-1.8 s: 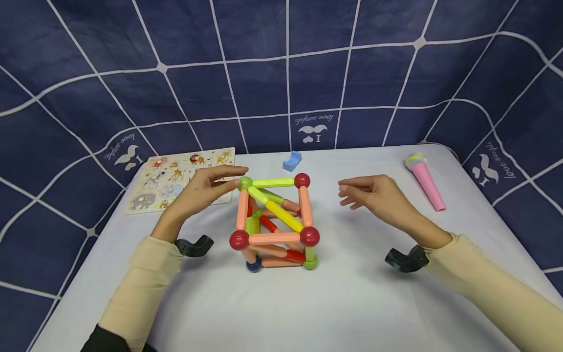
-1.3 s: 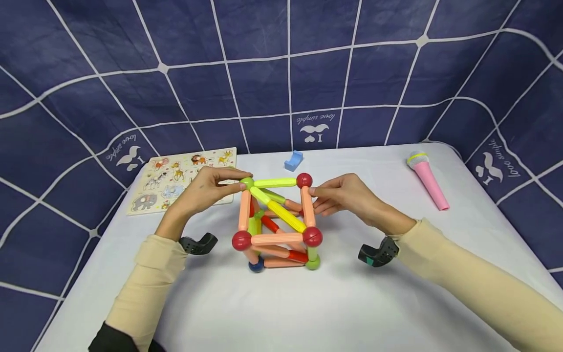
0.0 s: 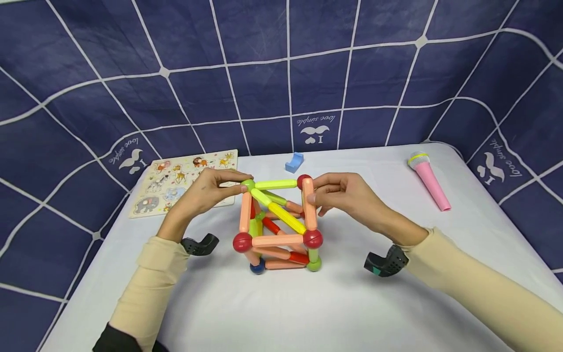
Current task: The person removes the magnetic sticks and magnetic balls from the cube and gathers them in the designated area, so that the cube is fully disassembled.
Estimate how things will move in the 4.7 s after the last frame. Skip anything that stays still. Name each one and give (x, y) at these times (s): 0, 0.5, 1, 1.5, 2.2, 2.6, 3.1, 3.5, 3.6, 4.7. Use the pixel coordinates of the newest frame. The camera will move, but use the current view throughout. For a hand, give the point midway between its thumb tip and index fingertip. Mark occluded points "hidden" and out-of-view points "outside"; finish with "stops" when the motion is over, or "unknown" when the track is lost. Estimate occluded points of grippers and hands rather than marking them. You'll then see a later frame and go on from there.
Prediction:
long salmon magnetic stick: (310, 204) (309, 205) (329, 200) (356, 225) (360, 219) (358, 213) (354, 201) stops
right hand: (305, 196) (304, 220) (330, 215) (368, 231) (372, 220) (370, 214) (366, 200) (365, 198) (364, 196) (302, 241)

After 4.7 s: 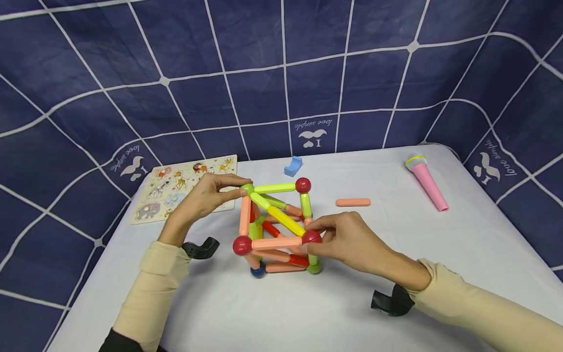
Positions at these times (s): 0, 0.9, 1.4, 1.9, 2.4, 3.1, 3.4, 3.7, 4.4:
red magnetic ball: (311, 241) (313, 240) (318, 236) (326, 229) (342, 218) (348, 190) (345, 192) stops
right hand: (301, 243) (301, 243) (309, 234) (321, 225) (339, 217) (348, 189) (345, 190) (342, 180) (260, 246)

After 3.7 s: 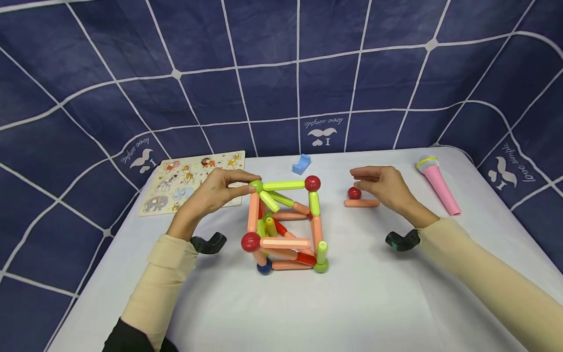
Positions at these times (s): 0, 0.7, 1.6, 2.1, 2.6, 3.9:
long salmon magnetic stick: (285, 242) (284, 243) (289, 240) (346, 225) (366, 209) (363, 209)
right hand: (352, 180) (269, 244) (267, 246) (330, 229) (352, 212) (321, 262)

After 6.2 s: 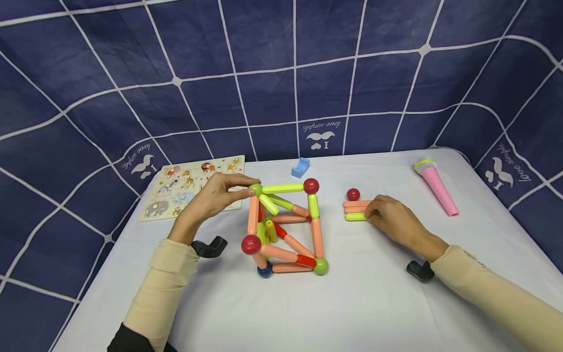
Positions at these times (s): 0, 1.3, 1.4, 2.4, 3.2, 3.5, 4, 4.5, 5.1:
short lime green magnetic stick: (269, 204) (269, 203) (270, 208) (376, 212) (393, 200) stops
red magnetic ball: (251, 244) (251, 244) (251, 244) (251, 244) (251, 244) (251, 244) (251, 244) (268, 253) (306, 254)
long salmon magnetic stick: (253, 215) (253, 215) (253, 215) (253, 215) (253, 215) (253, 215) (253, 215) (259, 223) (273, 244)
long salmon magnetic stick: (280, 253) (280, 253) (280, 253) (280, 253) (280, 253) (280, 253) (280, 253) (294, 252) (315, 241)
left hand: (252, 190) (253, 190) (253, 189) (252, 189) (252, 190) (252, 189) (253, 190) (244, 200) (237, 236)
right hand: (368, 220) (265, 211) (267, 214) (381, 216) (402, 199) (380, 213) (319, 270) (329, 258) (328, 225)

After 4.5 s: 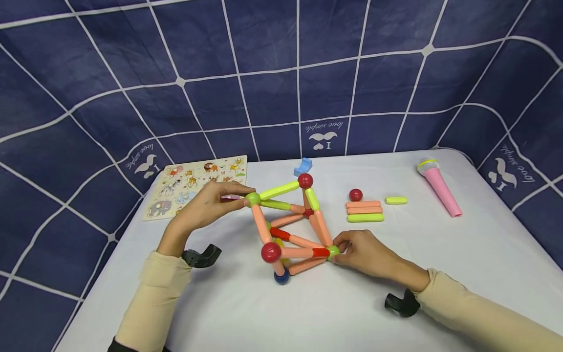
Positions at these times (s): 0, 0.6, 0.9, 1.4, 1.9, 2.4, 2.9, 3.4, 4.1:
magnetic stick-and-ball cube: (290, 228) (287, 233) (291, 237) stops
red magnetic ball: (271, 252) (308, 254) (326, 248) (330, 246) (330, 244) (333, 242) (333, 237) (344, 228) (376, 191)
long salmon magnetic stick: (261, 223) (276, 244) (290, 249) stops
long salmon magnetic stick: (296, 252) (317, 241) (322, 232) stops
left hand: (246, 200) (240, 235) (248, 254) (256, 260) (261, 262) stops
right hand: (331, 258) (330, 225) (323, 218) (335, 222) (321, 251) (326, 248) (324, 244) (337, 228) (375, 191)

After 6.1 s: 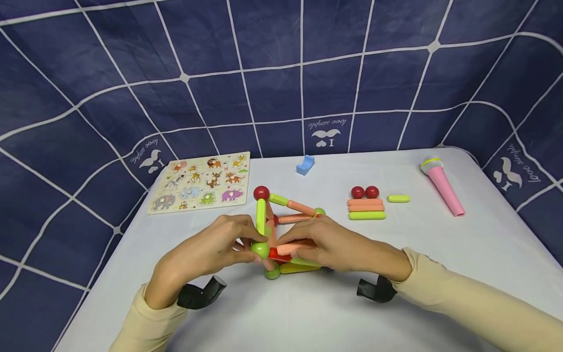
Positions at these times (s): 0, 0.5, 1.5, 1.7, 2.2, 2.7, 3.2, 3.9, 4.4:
long salmon magnetic stick: (296, 248) (343, 219) (366, 222) stops
long salmon magnetic stick: (323, 232) (323, 232) (323, 232) (323, 232) (323, 232) (328, 226) (343, 229) (371, 231) (368, 227)
right hand: (280, 253) (327, 224) (359, 225) (359, 225) (327, 232) (324, 234) (342, 232) (371, 235) (374, 234)

